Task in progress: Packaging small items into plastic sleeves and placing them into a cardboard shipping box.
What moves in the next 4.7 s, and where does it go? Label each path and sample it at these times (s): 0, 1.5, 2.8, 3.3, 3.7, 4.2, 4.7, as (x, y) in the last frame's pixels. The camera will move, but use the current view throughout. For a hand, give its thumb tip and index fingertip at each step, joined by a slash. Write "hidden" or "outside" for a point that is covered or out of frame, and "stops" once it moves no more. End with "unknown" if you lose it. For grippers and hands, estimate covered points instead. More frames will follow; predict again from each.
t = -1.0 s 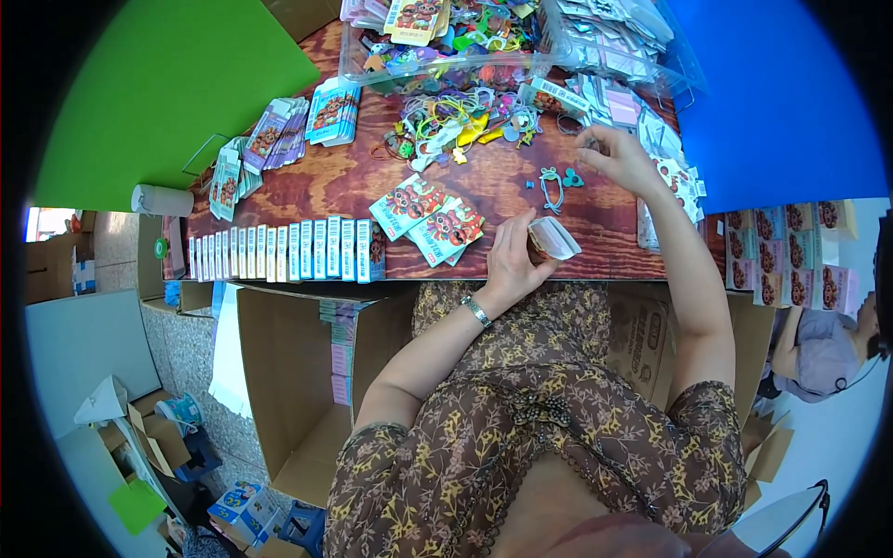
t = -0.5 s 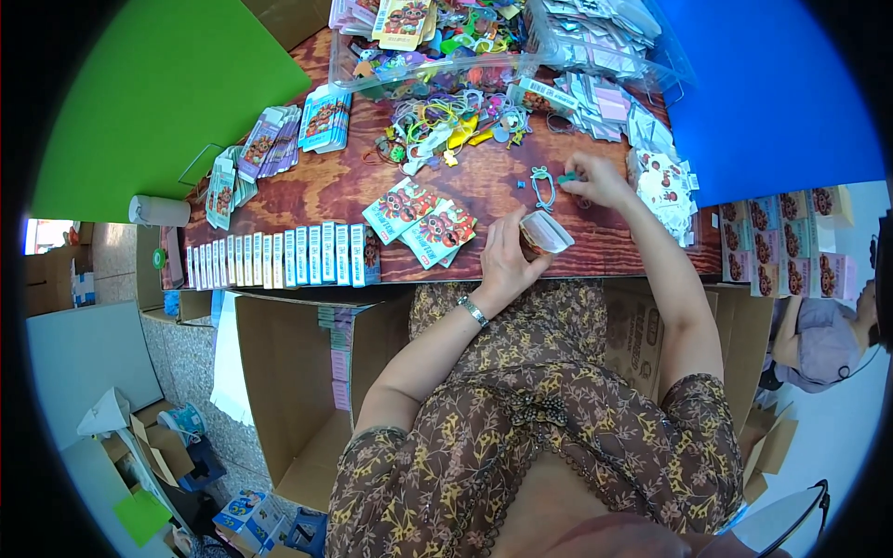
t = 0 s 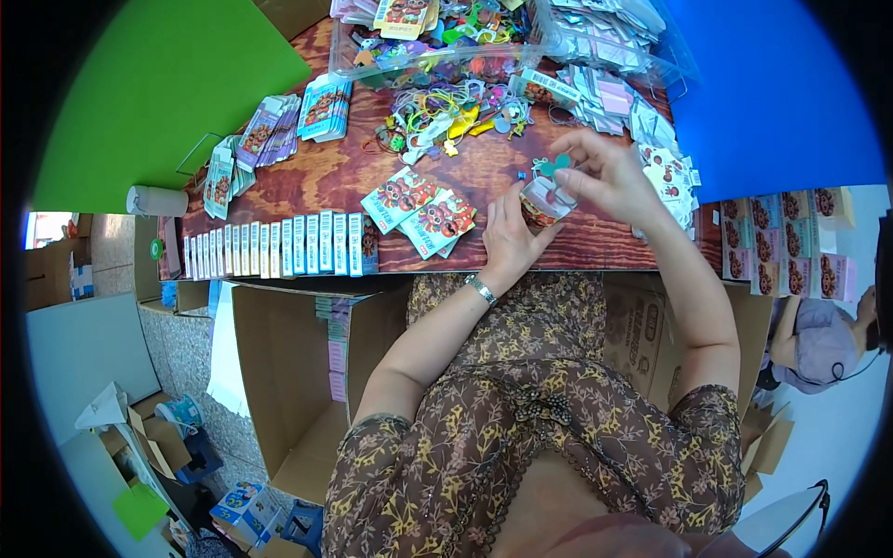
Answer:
small teal printed box: (544, 204) (527, 226) (543, 210) stops
left hand: (555, 227)/(520, 182) (539, 229)/(515, 197) (535, 241)/(515, 202) (523, 231)/(525, 214) (524, 232)/(528, 216) stops
right hand: (557, 175)/(557, 159) (548, 232)/(551, 225) (556, 225)/(544, 208) (560, 233)/(561, 211) (562, 230)/(548, 215) (560, 214)/(549, 211) (567, 211)/(556, 201)

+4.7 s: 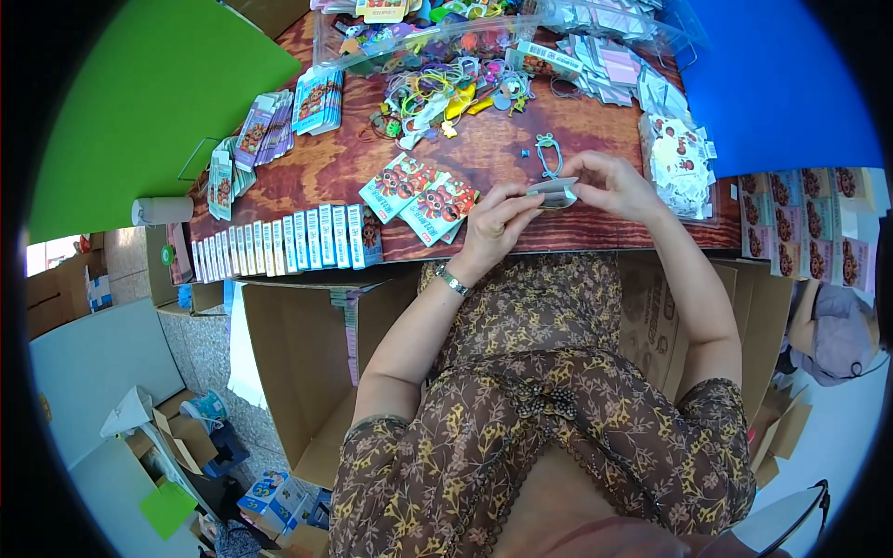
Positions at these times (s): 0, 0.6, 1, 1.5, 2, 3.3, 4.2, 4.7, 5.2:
small teal printed box: (553, 195) (547, 197) (543, 198) (543, 196) (547, 199) (511, 200) (459, 214) (477, 224) (483, 221)
small teal printed box: (398, 186) (398, 186) (398, 186) (398, 186) (398, 186) (398, 186) (423, 168) (427, 144) (433, 178)
small teal printed box: (440, 206) (440, 206) (440, 206) (440, 206) (440, 206) (440, 206) (440, 206) (459, 214) (465, 210)
small teal printed box: (448, 233) (448, 233) (448, 233) (448, 233) (448, 233) (448, 233) (446, 211) (445, 199) (453, 198)
left hand: (537, 213)/(539, 198) (534, 212)/(531, 199) (534, 212)/(522, 197) (533, 210)/(534, 198) (533, 211)/(536, 202) (415, 171)/(401, 127) (433, 182)/(417, 144) (443, 167)/(419, 124) (449, 190)/(421, 146)
right hand: (574, 189)/(562, 178) (566, 199)/(559, 188) (563, 203)/(550, 196) (565, 210)/(549, 197) (574, 209)/(561, 186) (531, 194)/(523, 169) (475, 208)/(473, 172) (492, 217)/(484, 179) (505, 220)/(507, 183)

